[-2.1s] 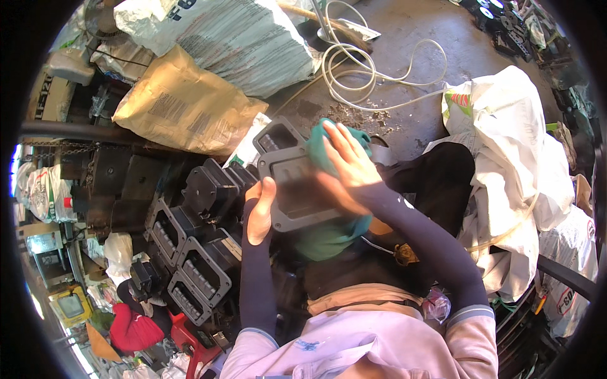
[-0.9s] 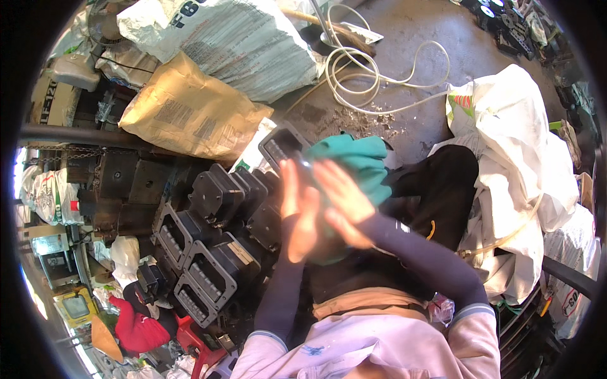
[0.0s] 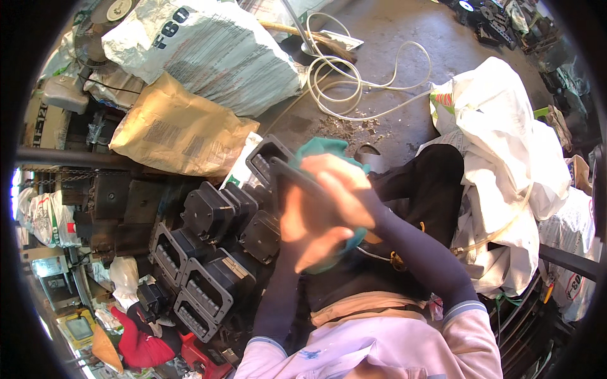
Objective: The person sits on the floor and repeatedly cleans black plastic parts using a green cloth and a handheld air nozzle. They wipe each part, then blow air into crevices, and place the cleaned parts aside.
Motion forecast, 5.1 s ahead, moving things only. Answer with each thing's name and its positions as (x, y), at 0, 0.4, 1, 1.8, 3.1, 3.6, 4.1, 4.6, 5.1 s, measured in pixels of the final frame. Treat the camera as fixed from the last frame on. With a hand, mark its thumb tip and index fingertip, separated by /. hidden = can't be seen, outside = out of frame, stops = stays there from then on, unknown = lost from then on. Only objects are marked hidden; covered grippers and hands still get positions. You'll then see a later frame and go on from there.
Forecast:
black plastic housing: (302, 194) (275, 190) (289, 224) (290, 232) (308, 224) (293, 221) (309, 228) (311, 231) (294, 212)
green cloth: (332, 161) (337, 197) (318, 167) (307, 182) (336, 195) (338, 197) (327, 180) (328, 179) (346, 207)
left hand: (352, 235)/(316, 175) (265, 215)/(277, 194) (305, 226)/(297, 188) (271, 214)/(287, 200) (275, 198)/(298, 207) (251, 200)/(281, 194) (274, 202)/(296, 213) (278, 214)/(297, 220) (250, 197)/(275, 187)
right hand: (320, 184)/(308, 172) (366, 166)/(357, 162) (301, 209)/(298, 190) (319, 199)/(309, 183) (314, 186)/(323, 169) (331, 175)/(335, 168) (331, 203)/(333, 189) (334, 207)/(336, 200) (320, 164)/(315, 155)

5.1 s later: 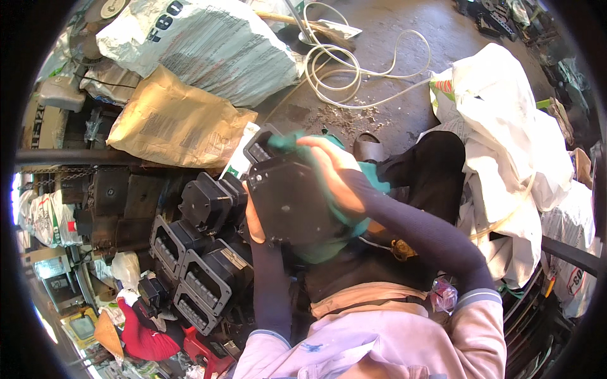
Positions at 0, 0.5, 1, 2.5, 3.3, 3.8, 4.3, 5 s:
black plastic housing: (292, 201) (301, 162) (300, 165) hidden (289, 157) (272, 155) (254, 152) (286, 104)
green cloth: (343, 194) (342, 222) (337, 207) (302, 193) (334, 198) (307, 185) (315, 205) (315, 205)
yellow air nozzle: (401, 249) (401, 249) (401, 249) (401, 249) (401, 249) (401, 249) (401, 249) (409, 224)
left hand: (247, 186)/(272, 176) (246, 173)/(274, 149) (250, 178)/(283, 151) (264, 201)/(294, 182) (237, 178)/(254, 147) (293, 174)/(304, 162) (211, 157)/(236, 128) (245, 116)/(265, 98)
right hand: (316, 150)/(312, 142) (343, 165)/(341, 152) (349, 165)/(363, 147) (301, 230)/(286, 181) (320, 227)/(325, 192) (310, 207)/(304, 155) (368, 193)/(373, 168) (431, 241)/(420, 211)

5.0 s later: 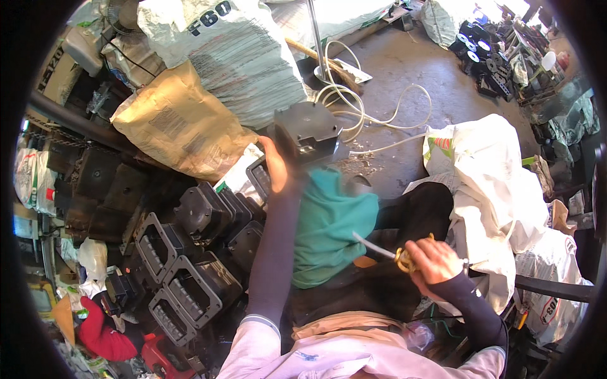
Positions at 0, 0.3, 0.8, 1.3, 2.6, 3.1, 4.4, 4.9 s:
black plastic housing: (305, 135) (317, 138) (324, 134) (329, 129) (364, 148) (378, 134) (327, 122) (337, 119)
yellow air nozzle: (403, 258) (399, 212) (397, 185) (431, 129) (412, 146) (426, 154) (386, 163) (370, 142)
left hand: (266, 136)/(287, 125) (281, 134)/(302, 123) (292, 131)/(318, 127) (319, 137)/(329, 131) (365, 180)/(379, 156) (352, 155)/(368, 140) (320, 126)/(307, 127) (317, 125)/(313, 121)
right hand: (419, 275)/(412, 248) (406, 222)/(406, 203) (396, 187)/(409, 182) (414, 138)/(419, 130) (395, 168)/(394, 162) (409, 169)/(411, 155) (387, 176)/(401, 168) (360, 158)/(374, 147)

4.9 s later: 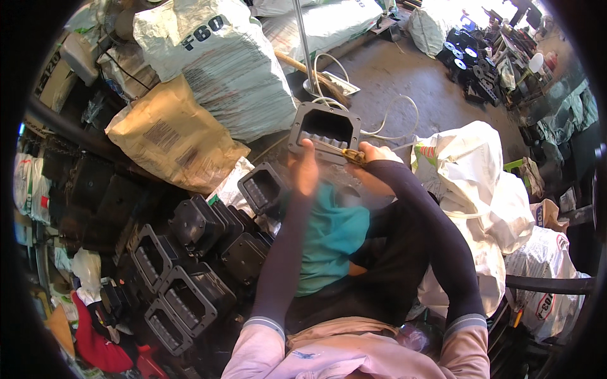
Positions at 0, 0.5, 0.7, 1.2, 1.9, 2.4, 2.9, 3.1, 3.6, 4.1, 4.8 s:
black plastic housing: (324, 133) (314, 134) (314, 135) (317, 135) (319, 136) (333, 152) (336, 154) (335, 153) (331, 146) (324, 143) (319, 144)
yellow air nozzle: (354, 155) (368, 156) (363, 156) (356, 156) (385, 159) (391, 170) (370, 148) (367, 146) (356, 157) (375, 185) (390, 172)
left hand: (305, 139)/(302, 135) (300, 135)/(290, 140) (300, 134)/(291, 138) (300, 133)/(294, 142) (299, 137)/(291, 147) (293, 139)/(322, 139) (296, 135)/(328, 135) (294, 135)/(326, 136) (292, 136)/(312, 136) (288, 139)/(293, 138) (289, 138)/(285, 142)
right hand: (346, 170)/(360, 159) (379, 164)/(384, 158) (376, 162)/(379, 160) (362, 159)/(374, 153) (388, 169)/(397, 160) (391, 188)/(406, 185) (366, 163)/(380, 161) (361, 157)/(377, 147) (366, 161)/(374, 157) (372, 196)/(388, 183) (394, 181)/(405, 171)

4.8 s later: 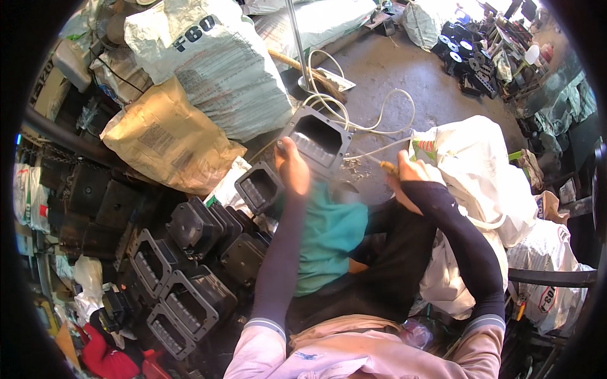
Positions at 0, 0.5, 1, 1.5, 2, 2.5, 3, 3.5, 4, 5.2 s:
black plastic housing: (315, 141) (329, 143) (330, 143) (318, 139) (317, 141) (327, 149) (322, 148) (325, 149) (320, 141) (322, 141)
yellow air nozzle: (388, 168) (387, 143) (362, 150) (389, 185) (374, 185) (377, 170) (370, 156) (355, 150) (372, 165) (388, 170)
left hand: (285, 137)/(281, 140) (294, 137)/(300, 139) (313, 138)/(309, 134) (297, 135)/(288, 139) (286, 138)/(288, 140) (285, 135)/(305, 135) (277, 138)/(305, 132) (284, 137)/(302, 138) (292, 132)/(291, 140) (305, 134)/(292, 130)
right hand: (392, 176)/(403, 166) (385, 152)/(401, 144) (364, 163)/(377, 152) (389, 195)/(405, 183) (378, 194)/(393, 181) (373, 181)/(388, 168) (365, 167)/(380, 153) (354, 164)/(370, 150) (387, 169)/(390, 152) (388, 180)/(403, 170)

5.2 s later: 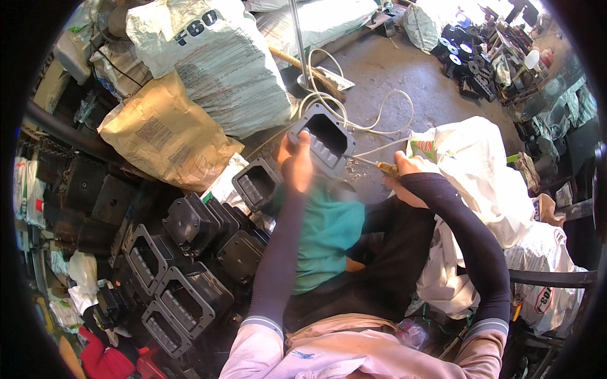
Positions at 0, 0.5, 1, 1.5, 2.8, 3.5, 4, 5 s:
black plastic housing: (322, 138) (325, 144) (329, 146) (333, 151) (334, 151) (329, 145) (326, 144) (335, 147)
yellow air nozzle: (387, 169) (386, 163) (374, 158) (369, 180) (380, 155) (394, 154) (404, 176) (394, 170)
left hand: (305, 131)/(292, 127) (298, 134)/(299, 128) (291, 133)/(305, 133) (289, 134)/(314, 135) (299, 133)/(310, 134) (295, 130)/(304, 135) (289, 131)/(300, 134) (300, 133)/(311, 132)
right hand: (387, 179)/(402, 169) (388, 176)/(401, 163) (376, 166)/(389, 154) (371, 189)/(383, 175) (381, 162)/(396, 150) (392, 165)/(409, 155) (397, 190)/(413, 175) (392, 182)/(409, 171)

